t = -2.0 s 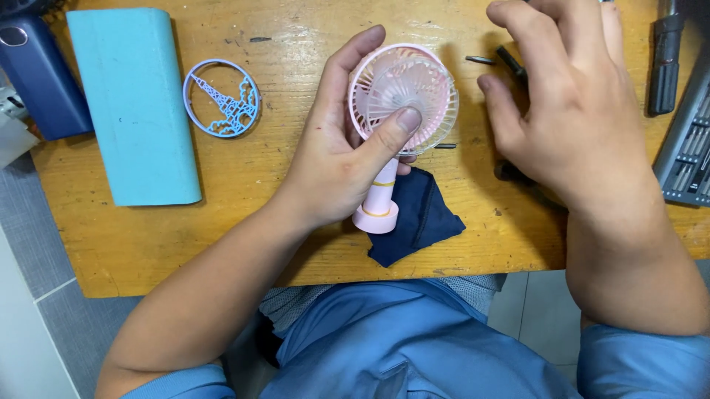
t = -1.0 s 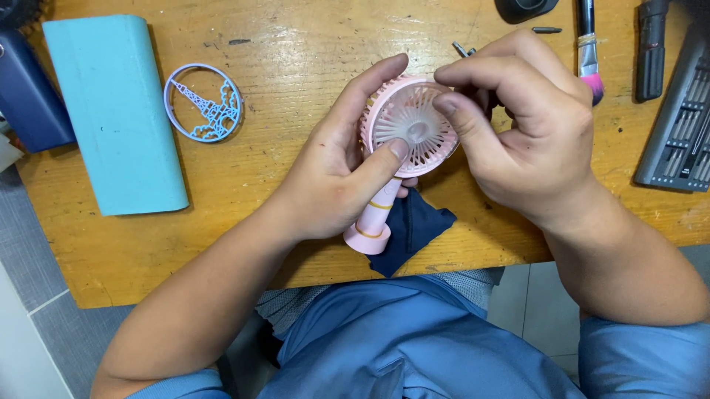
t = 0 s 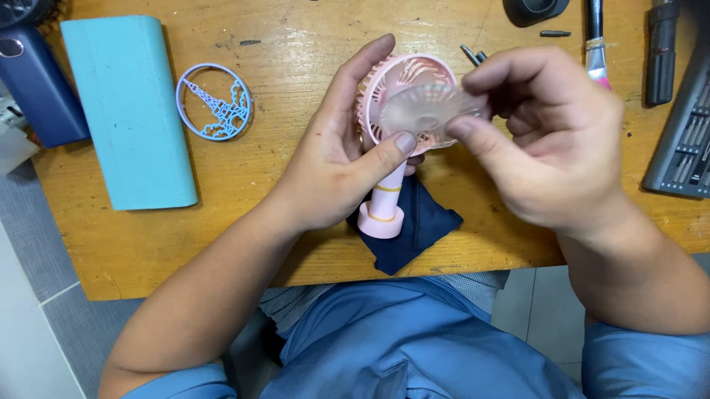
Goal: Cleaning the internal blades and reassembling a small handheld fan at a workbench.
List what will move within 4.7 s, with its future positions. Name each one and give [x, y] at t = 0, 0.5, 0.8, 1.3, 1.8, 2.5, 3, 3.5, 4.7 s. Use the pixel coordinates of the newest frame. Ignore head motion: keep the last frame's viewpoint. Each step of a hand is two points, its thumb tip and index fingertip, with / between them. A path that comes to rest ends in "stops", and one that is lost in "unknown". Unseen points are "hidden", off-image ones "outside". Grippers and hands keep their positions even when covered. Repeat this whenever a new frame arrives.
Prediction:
pink handheld fan body: [399, 131] [368, 133] [392, 70] stops
clear round fan grille: [430, 116] [485, 68] [448, 89] [442, 109] [433, 123] [432, 141] [413, 156] [384, 154] [386, 148]
blue Eiffel Tower ring cover: [214, 102] [214, 102] [214, 102] [306, 97] [405, 130] [418, 144] [407, 157] [381, 154] [381, 148]
left hand: [406, 146]/[387, 41] [398, 122]/[355, 41] [275, 110]/[224, 42] [272, 111]/outside [376, 175]/[410, 61] [394, 205]/[418, 88] [371, 206]/[411, 89] [328, 184]/[392, 80] [318, 181]/[398, 70]
right hand: [457, 130]/[476, 80] [495, 76]/[528, 47] [467, 101]/[477, 83] [460, 121]/[497, 43] [469, 133]/[482, 66] [462, 143]/[477, 75] [430, 162]/[453, 108] [456, 389]/[433, 380] outside

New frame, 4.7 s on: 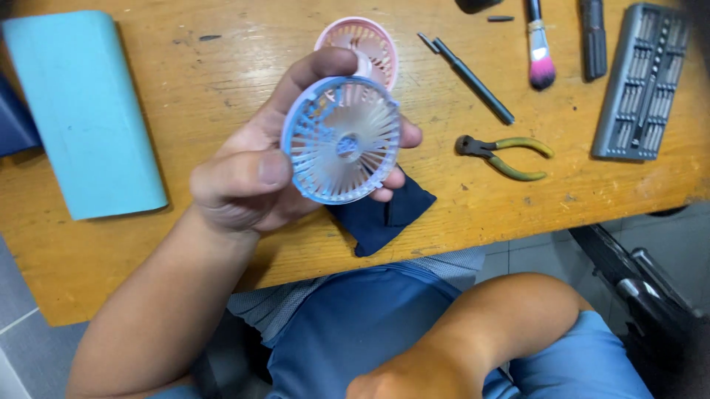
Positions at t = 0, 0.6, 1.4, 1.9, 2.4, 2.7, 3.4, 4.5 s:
pink handheld fan body: [364, 55] [364, 55] [378, 64] [384, 140] [374, 134] [376, 99] [357, 54] [347, 43]
clear round fan grille: [346, 142] [271, 46] [211, 109] [229, 54] [250, 59] [246, 62] [264, 77] [321, 108]
blue Eiffel Tower ring cover: [341, 141] [260, 48] [187, 105] [217, 51] [240, 54] [234, 58] [247, 76] [312, 107]
left hand: [279, 180]/[351, 64] [242, 75]/outside [188, 191]/outside [206, 86]/outside [226, 87]/outside [209, 92]/outside [207, 105]/outside [300, 167]/[306, 26]
right hand: outside [381, 140]/[396, 163] [387, 146]/[388, 90] [398, 216]/[403, 153] [390, 211]/[397, 154] [391, 181]/[397, 122] [387, 116]/[381, 56] [486, 42]/[482, 9]

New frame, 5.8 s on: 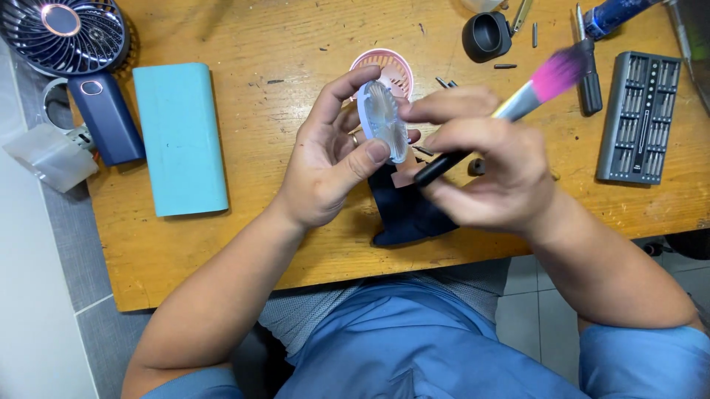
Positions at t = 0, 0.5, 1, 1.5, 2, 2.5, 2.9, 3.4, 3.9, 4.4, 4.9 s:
clear round fan grille: [385, 120] [394, 120] [400, 128] [469, 131] [419, 146] stops
blue Eiffel Tower ring cover: [378, 122] [386, 121] [390, 128] [371, 123] [345, 110] [320, 116] [325, 122] [331, 127] [333, 130] [323, 129] [321, 119]
pink-bristled brush with black handle: [501, 116] [489, 128] [503, 130] [540, 111] [492, 114] [364, 162] [394, 127] [404, 131] [383, 152] [412, 122] [373, 179]
left hand: [386, 156]/[374, 74] [399, 167]/[381, 78] [393, 150]/[388, 79] [340, 116]/[381, 61] [285, 81]/[369, 57] [273, 85]/[354, 80] [279, 86]/[363, 91] [287, 90]/[372, 98] [286, 94]/[370, 98] [266, 102]/[362, 88] [266, 94]/[361, 85]
right hand: [418, 171]/[436, 145] [416, 174]/[439, 154] [422, 172]/[451, 151] [507, 122]/[527, 100] [460, 127]/[449, 68] [344, 166]/[338, 146] [350, 150]/[346, 131] [357, 152]/[357, 129] [343, 179]/[343, 148] [372, 134]/[372, 112] [350, 184]/[347, 155]

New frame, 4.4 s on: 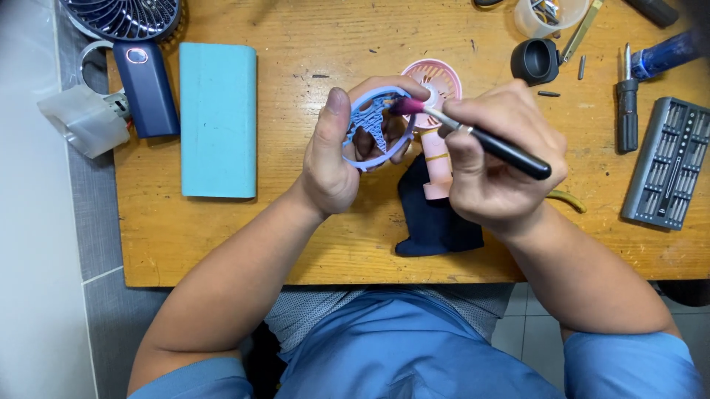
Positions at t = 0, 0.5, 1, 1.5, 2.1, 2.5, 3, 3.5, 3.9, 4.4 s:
blue Eiffel Tower ring cover: [379, 126] [379, 116] [388, 124] [379, 124] [390, 115] [394, 115] [417, 115] [423, 121] [424, 118] [414, 117]
pink-bristled brush with black handle: [468, 133] [418, 183] [419, 177] [421, 166] [406, 191] [442, 156] [592, 126] [500, 118] [470, 134] [558, 77]
left hand: [334, 90]/[422, 92] [334, 83]/[421, 88] [354, 99]/[427, 95] [343, 100]/[420, 90] [350, 99]/[422, 69] [361, 101]/[426, 65] [432, 163]/[392, 30] [436, 156]/[423, 69] [428, 145]/[426, 79] [431, 152]/[389, 46]
right hand: [428, 138]/[430, 117] [396, 185]/[398, 155] [396, 179]/[394, 164] [409, 161]/[407, 148] [384, 193]/[381, 166] [422, 144]/[424, 128] [556, 128]/[538, 110] [452, 123]/[467, 100] [464, 129]/[464, 127] [527, 77]/[535, 55]

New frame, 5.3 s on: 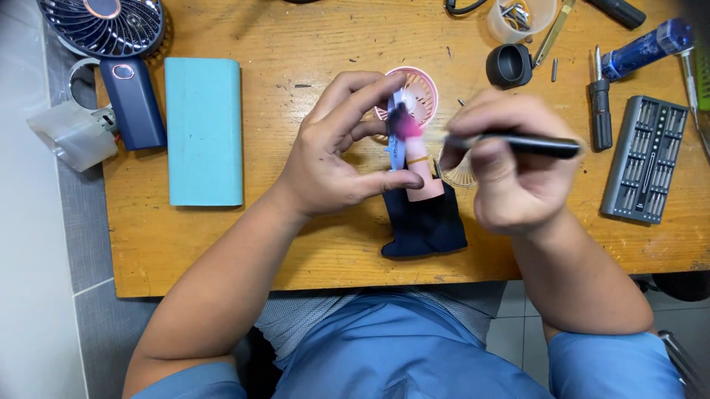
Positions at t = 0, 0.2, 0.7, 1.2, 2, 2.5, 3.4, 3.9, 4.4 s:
blue Eiffel Tower ring cover: [396, 133] [388, 134] [381, 126] [375, 135] [391, 150] [376, 139] [369, 121] [373, 129] [386, 140]
pink-bristled brush with black handle: [483, 137] [494, 131] [459, 177] [460, 147] [460, 166] [453, 224] [520, 102] stops
dark navy cleaning cloth: [423, 219] [423, 219] [423, 219] [423, 219] [423, 219] [423, 219] [415, 212] [491, 166] [423, 120]
left hand: [416, 185]/[402, 79] [380, 181]/[393, 75] [369, 168]/[391, 73] [336, 141]/[399, 97] [351, 141]/[416, 112] [334, 121]/[409, 105] [322, 85]/[407, 88] [335, 104]/[416, 91] [374, 152]/[404, 75]
right hand: [476, 156]/[452, 140] [468, 150]/[455, 131] [420, 186]/[418, 166] [425, 148]/[430, 131] [424, 190]/[416, 166] [433, 231]/[421, 214] [423, 249]/[423, 230] [547, 154]/[525, 140] [430, 151]/[428, 112]

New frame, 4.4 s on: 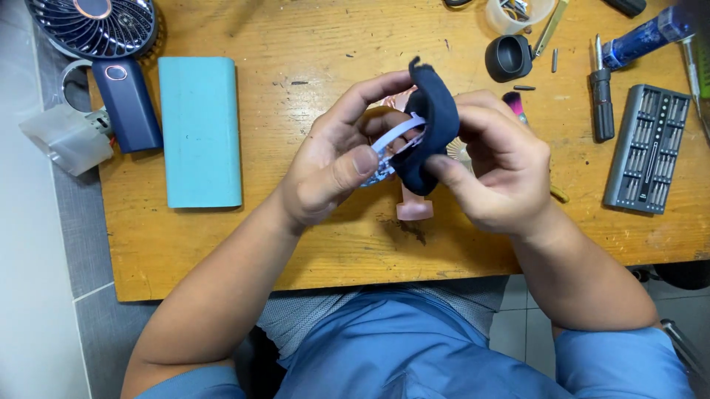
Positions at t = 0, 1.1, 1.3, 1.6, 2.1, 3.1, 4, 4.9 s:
blue Eiffel Tower ring cover: [392, 150] [400, 168] [394, 133] [397, 155] [395, 153] [396, 161] [397, 158] [415, 130]
dark navy cleaning cloth: [430, 127] [444, 147] [433, 126] [431, 138] [435, 138] [434, 138] [434, 136] [447, 115]
left hand: [380, 164]/[409, 78] [380, 160]/[407, 123] [378, 121]/[403, 124] [393, 140]/[400, 149] [389, 131]/[391, 160] [392, 142]/[396, 160] [392, 131]/[395, 153] [398, 139]/[409, 140]
right hand: [436, 156]/[435, 116] [441, 146]/[435, 147] [445, 140]/[442, 131] [436, 146]/[434, 151] [432, 148]/[424, 142] [424, 151]/[423, 158] [416, 145]/[416, 156] [459, 108]/[450, 127]

